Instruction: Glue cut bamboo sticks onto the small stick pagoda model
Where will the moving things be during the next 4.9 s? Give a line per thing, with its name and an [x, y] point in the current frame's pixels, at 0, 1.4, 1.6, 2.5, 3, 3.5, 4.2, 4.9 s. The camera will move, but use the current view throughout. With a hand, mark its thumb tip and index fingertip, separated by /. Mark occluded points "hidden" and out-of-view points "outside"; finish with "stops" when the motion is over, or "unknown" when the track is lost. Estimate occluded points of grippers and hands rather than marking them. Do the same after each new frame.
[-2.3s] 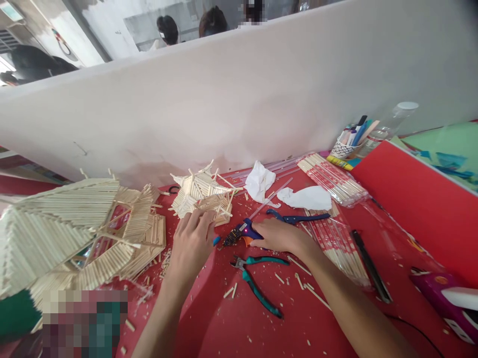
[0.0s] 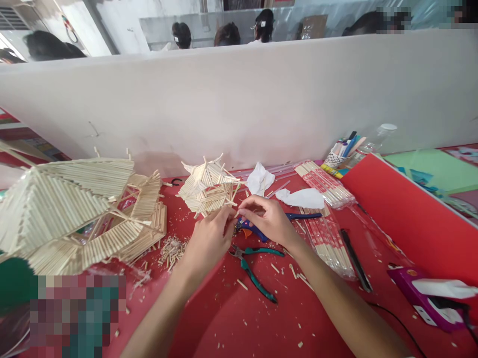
dark blue-handled cutters: [297, 216] [297, 216] [297, 216] [297, 216] [297, 216] [297, 216] [297, 216] [291, 229]
short cut bamboo stick: [235, 211] [232, 203] [232, 203] [223, 204] [223, 204] hidden hidden hidden
left hand: [233, 219]/[236, 219] [216, 210]/[224, 209] [215, 211]/[223, 212] [218, 209]/[218, 208] [217, 209]/[218, 209] [222, 236]/[222, 242] [204, 242]/[203, 246] [217, 225]/[216, 231]
right hand: [239, 210]/[239, 212] [240, 207]/[241, 209] [240, 208]/[237, 210] [232, 223]/[221, 204] [233, 223]/[222, 204] [263, 225]/[267, 230] [257, 248]/[265, 241] [284, 230]/[283, 218]

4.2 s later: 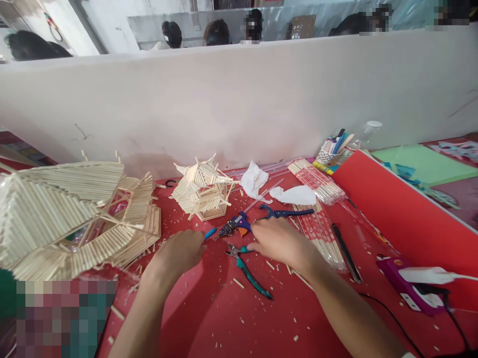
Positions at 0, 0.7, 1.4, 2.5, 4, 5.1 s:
dark blue-handled cutters: [282, 213] [285, 226] [272, 209] [260, 188] [245, 220] [238, 225]
short cut bamboo stick: hidden hidden hidden [201, 207] [226, 216] hidden
left hand: [199, 243]/[198, 248] [212, 226]/[211, 231] [215, 209]/[216, 208] [209, 207]/[208, 208] [224, 221]/[230, 208] [224, 228]/[233, 215]
right hand: [252, 246]/[259, 239] [278, 228]/[278, 216] [266, 209]/[264, 201] [264, 195]/[257, 195] [249, 221]/[261, 226] [245, 230]/[255, 232]

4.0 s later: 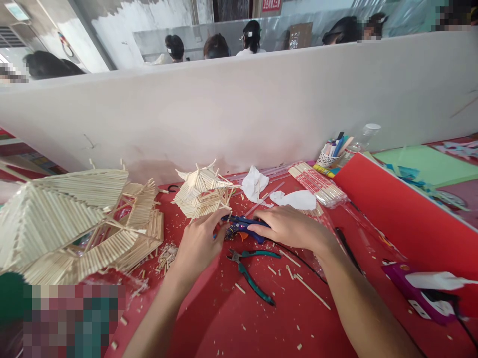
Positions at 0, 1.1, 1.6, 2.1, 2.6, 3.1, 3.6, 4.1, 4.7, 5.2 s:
dark blue-handled cutters: [245, 224] [238, 229] [227, 244] [215, 250] [213, 249] [224, 260] [220, 261] [220, 252] [216, 249] [216, 249]
left hand: [224, 225]/[230, 213] [224, 233]/[233, 219] [206, 239]/[216, 232] [195, 246]/[202, 251] [192, 246]/[201, 249] [203, 269]/[214, 261] [199, 270]/[209, 261] [197, 266]/[207, 256] [191, 260]/[201, 251] [195, 262]/[203, 253]
right hand: [249, 225]/[261, 230] [245, 234]/[255, 236] [228, 253]/[237, 239] [208, 261]/[225, 242] [209, 259]/[223, 241] [219, 274]/[236, 260] [218, 276]/[229, 261] [216, 266]/[232, 250] [213, 259]/[227, 247] [213, 262]/[229, 248]

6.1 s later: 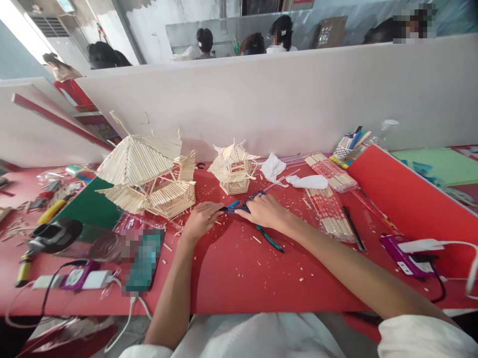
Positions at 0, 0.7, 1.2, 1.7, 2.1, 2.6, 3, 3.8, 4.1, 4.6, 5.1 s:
dark blue-handled cutters: [239, 209] [282, 198] [285, 202] [287, 206] [292, 205] stops
short cut bamboo stick: hidden hidden hidden hidden [239, 194] [250, 176] [247, 177] [245, 173] [245, 174] [248, 174] hidden
left hand: [221, 212]/[225, 207] [221, 210]/[224, 207] [222, 211]/[226, 211] [222, 210]/[226, 210] [233, 199]/[239, 196] [245, 181]/[250, 178] [242, 183]/[247, 179] [242, 178]/[244, 175] [242, 179]/[246, 176] [244, 179]/[247, 179] [237, 174]/[239, 175]
right hand: [235, 210]/[253, 211] [283, 204]/[293, 200] [282, 206]/[294, 202] [280, 201]/[286, 199] [264, 199]/[264, 202] [260, 185]/[251, 178] [255, 189]/[247, 176] [254, 189]/[246, 176] [255, 189]/[246, 176] [259, 185]/[249, 176] [267, 204]/[273, 203]

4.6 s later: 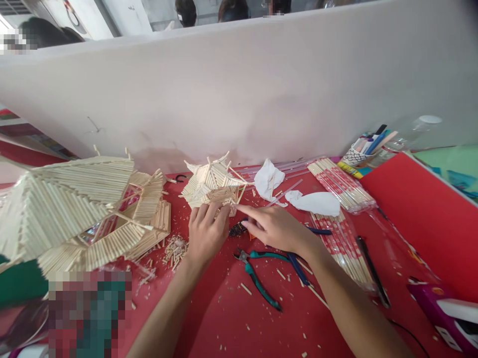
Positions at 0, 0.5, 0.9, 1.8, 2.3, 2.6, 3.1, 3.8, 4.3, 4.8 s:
blue hot glue gun: [240, 229] [240, 229] [248, 229] [260, 224] [271, 220] [267, 209] [255, 217] stops
left hand: [225, 212]/[229, 212] [210, 217]/[215, 216] [206, 216]/[209, 218] [211, 218]/[216, 220] [212, 217]/[215, 222] [213, 218]/[217, 222] [218, 220]/[224, 221] [216, 220]/[223, 222] [212, 221]/[221, 222] [217, 216]/[223, 219]
right hand: [245, 223]/[232, 207] [258, 237]/[267, 234] [260, 237]/[269, 240] unknown

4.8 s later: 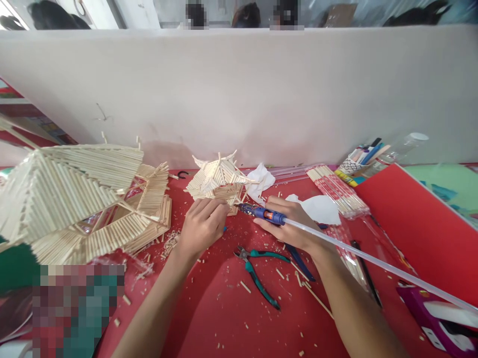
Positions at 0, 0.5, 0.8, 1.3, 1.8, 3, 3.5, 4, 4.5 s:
blue hot glue gun: [263, 214] [266, 211] [265, 211] [264, 210] [263, 209] [268, 208] [268, 209] [268, 212] [273, 214]
left hand: [223, 211]/[229, 214] [226, 210]/[233, 213] [227, 210]/[232, 212] [226, 210]/[234, 208] [229, 208]/[233, 208] [226, 216]/[236, 211] [227, 241]/[232, 248] [205, 243]/[203, 248] [209, 221]/[204, 220]
right hand: [255, 217]/[268, 223] [258, 215]/[266, 219] [257, 216]/[264, 218] [256, 216]/[261, 216] [257, 215]/[261, 216] [260, 212]/[268, 217] [261, 213]/[269, 217] [264, 217]/[264, 214] [273, 227]/[269, 229]

